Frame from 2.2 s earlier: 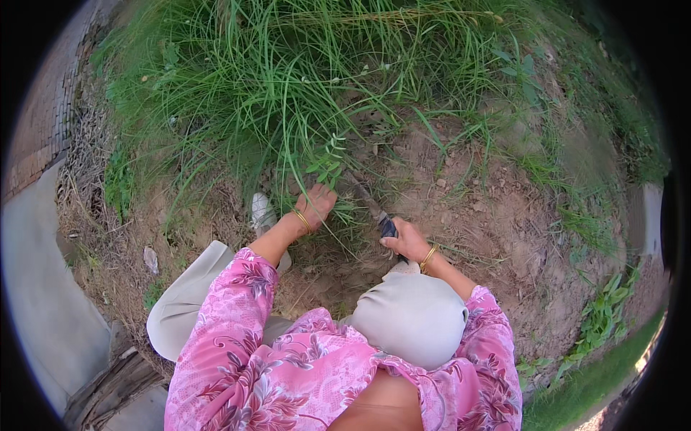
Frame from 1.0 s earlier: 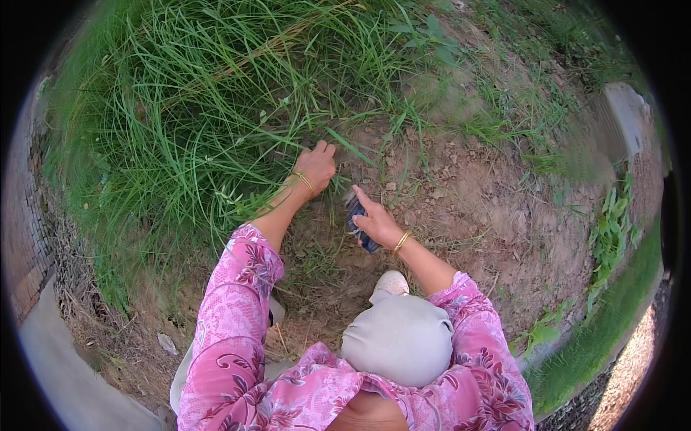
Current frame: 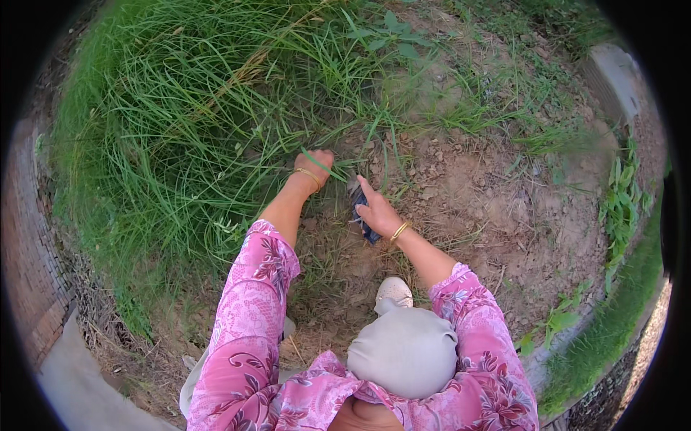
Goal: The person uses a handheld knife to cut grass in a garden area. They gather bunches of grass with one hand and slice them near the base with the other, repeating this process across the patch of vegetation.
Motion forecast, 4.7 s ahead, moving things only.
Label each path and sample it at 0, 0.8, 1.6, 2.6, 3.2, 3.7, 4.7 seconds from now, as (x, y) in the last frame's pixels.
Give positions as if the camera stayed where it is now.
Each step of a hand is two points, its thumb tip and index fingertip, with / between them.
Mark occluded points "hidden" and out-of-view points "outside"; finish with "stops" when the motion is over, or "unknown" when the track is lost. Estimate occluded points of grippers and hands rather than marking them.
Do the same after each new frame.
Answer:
knife with dark wrapped handle: (357, 199) (357, 172) (341, 173) (328, 172) (325, 183) (319, 192) (343, 228)
handful of green weeds: (334, 175) (331, 143) (314, 151) (303, 148) (300, 165) (289, 167) (304, 226)
left hand: (321, 167)/(321, 164) (318, 144)/(326, 125) (306, 144)/(306, 144) (288, 147)/(287, 144) (284, 163)/(283, 161) (278, 164)/(279, 163) (278, 228)/(275, 227)
right hand: (358, 208)/(359, 178) (358, 183)/(363, 151) (340, 180)/(347, 151) (332, 179)/(332, 150) (332, 195)/(328, 164) (326, 202)/(324, 171) (353, 240)/(343, 211)

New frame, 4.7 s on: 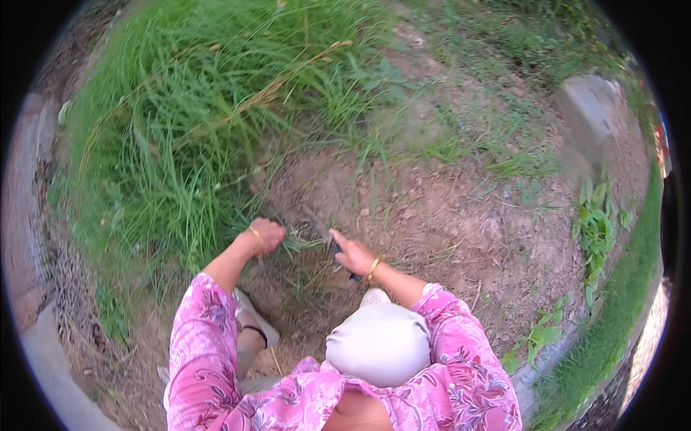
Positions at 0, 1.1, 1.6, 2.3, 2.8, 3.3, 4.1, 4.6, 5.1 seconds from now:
knife with dark wrapped handle: (333, 245) (287, 215) (286, 209) (308, 267) (341, 237) (337, 244) (334, 238) (338, 233) (359, 221)
handful of green weeds: (297, 241) (281, 222) (283, 220) (293, 263) (300, 201) (275, 218) (318, 151) (230, 241) outside
left hand: (273, 240)/(271, 240) (257, 219)/(259, 196) (262, 219)/(260, 206) (270, 264)/(269, 262) (279, 196)/(277, 187) (255, 217)/(253, 213) (289, 166)/(293, 155) (199, 259)/(200, 250) outside
right hand: (341, 255)/(334, 229) (300, 229)/(292, 204) (294, 217)/(285, 194) (315, 274)/(300, 252) (347, 254)/(348, 225) (341, 258)/(341, 231) (341, 256)/(340, 231) (344, 245)/(341, 221) (359, 223)/(348, 203)

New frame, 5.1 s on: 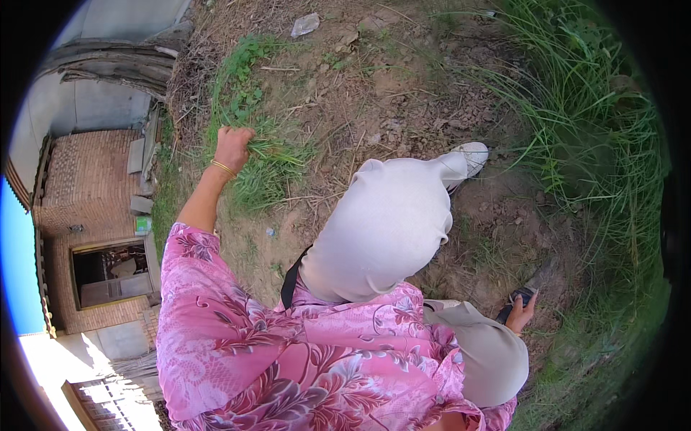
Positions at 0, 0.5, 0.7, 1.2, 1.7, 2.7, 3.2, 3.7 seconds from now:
knife with dark wrapped handle: (523, 295) (551, 294) (568, 304) (553, 288) (547, 271) (557, 259) (568, 249) (547, 236)
handful of green weeds: (270, 153) (252, 167) (252, 167) hidden hidden hidden hidden hidden
left hand: (249, 146)/(257, 134) (236, 217)/(233, 203) (292, 181)/(293, 173) (509, 207)/(519, 212) (548, 145)/(556, 146) (559, 180)/(567, 179) (551, 196)/(563, 195) (564, 184)/(565, 181)
right hand: (522, 296)/(539, 288) (551, 305)/(567, 287) (561, 313)/(578, 298) (542, 297)/(558, 289) (537, 283)/(543, 277) (551, 256)/(563, 259) (562, 245)/(572, 244) (537, 227)/(562, 226)

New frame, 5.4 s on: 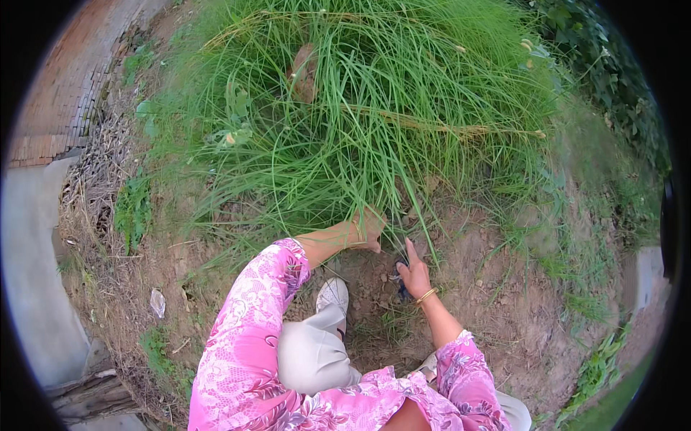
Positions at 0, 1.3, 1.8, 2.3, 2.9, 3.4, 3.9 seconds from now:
knife with dark wrapped handle: (399, 260) (370, 284) (380, 244) (371, 257) (373, 240) (380, 254) (371, 245)
left hand: (375, 246)/(378, 214) (366, 221)/(371, 214) (353, 180)/(358, 175) (361, 197)/(359, 194) (359, 198)/(355, 193) (334, 228)/(347, 205) (330, 225)/(333, 216)
right hand: (399, 264)/(408, 237) (369, 284)/(378, 257) (381, 246)/(392, 221) (375, 248)/(387, 223) (379, 246)/(381, 218) (379, 264)/(380, 260) (370, 254)/(376, 253)

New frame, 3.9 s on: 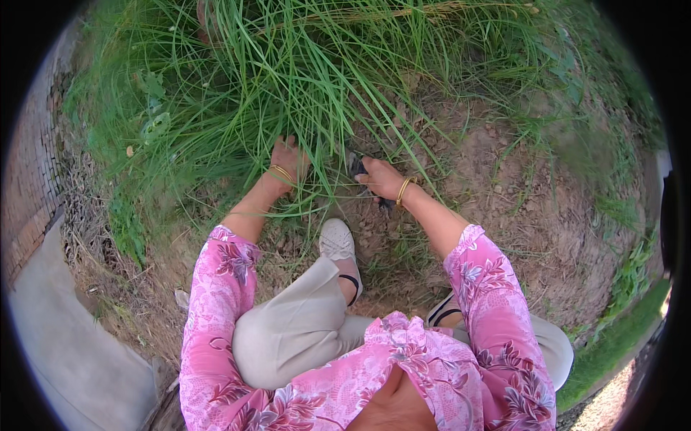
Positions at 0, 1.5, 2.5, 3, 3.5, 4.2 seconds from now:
knife with dark wrapped handle: (357, 168) (375, 192) (363, 220) (351, 185) (331, 176) (341, 198)
left hand: (306, 160)/(306, 149) (321, 201)/(308, 172) (315, 181)/(310, 177) (299, 183)/(297, 171) (289, 180)/(289, 173) (291, 180)/(291, 176)
right hand: (359, 179)/(366, 176) (375, 201)/(382, 199) (354, 216)/(363, 215) (358, 195)/(365, 189) (331, 185)/(342, 187) (336, 202)/(345, 194)

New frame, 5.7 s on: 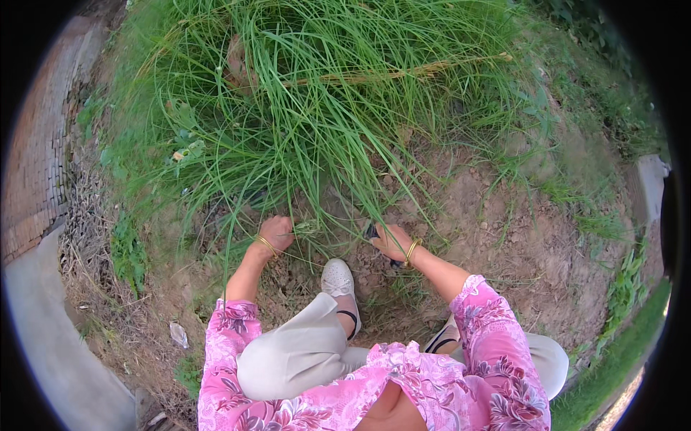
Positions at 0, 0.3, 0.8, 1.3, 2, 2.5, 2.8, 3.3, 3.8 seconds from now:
knife with dark wrapped handle: (370, 232) (386, 225) (389, 225) (387, 226) (381, 219) (400, 221) (402, 224) (403, 222) (408, 220)
bunch of weeds with long dry seed stalks: (399, 73) (399, 73) (382, 123) (376, 115) (206, 359) outside outside hidden hidden
left hand: (297, 239)/(299, 227) (314, 120)/(318, 108) (308, 193)/(312, 188) (328, 151)/(333, 133) (219, 392)/(216, 386) outside (299, 427)/(296, 426) (322, 248)/(328, 236) (281, 121)/(281, 115)
right hand: (372, 243)/(378, 237) (391, 238)/(399, 229) (389, 236)/(396, 227) (387, 235)/(395, 228) (388, 232)/(395, 224) (396, 230)/(402, 228) (400, 232)/(408, 224) (404, 239)/(414, 229) (407, 232)/(418, 227)

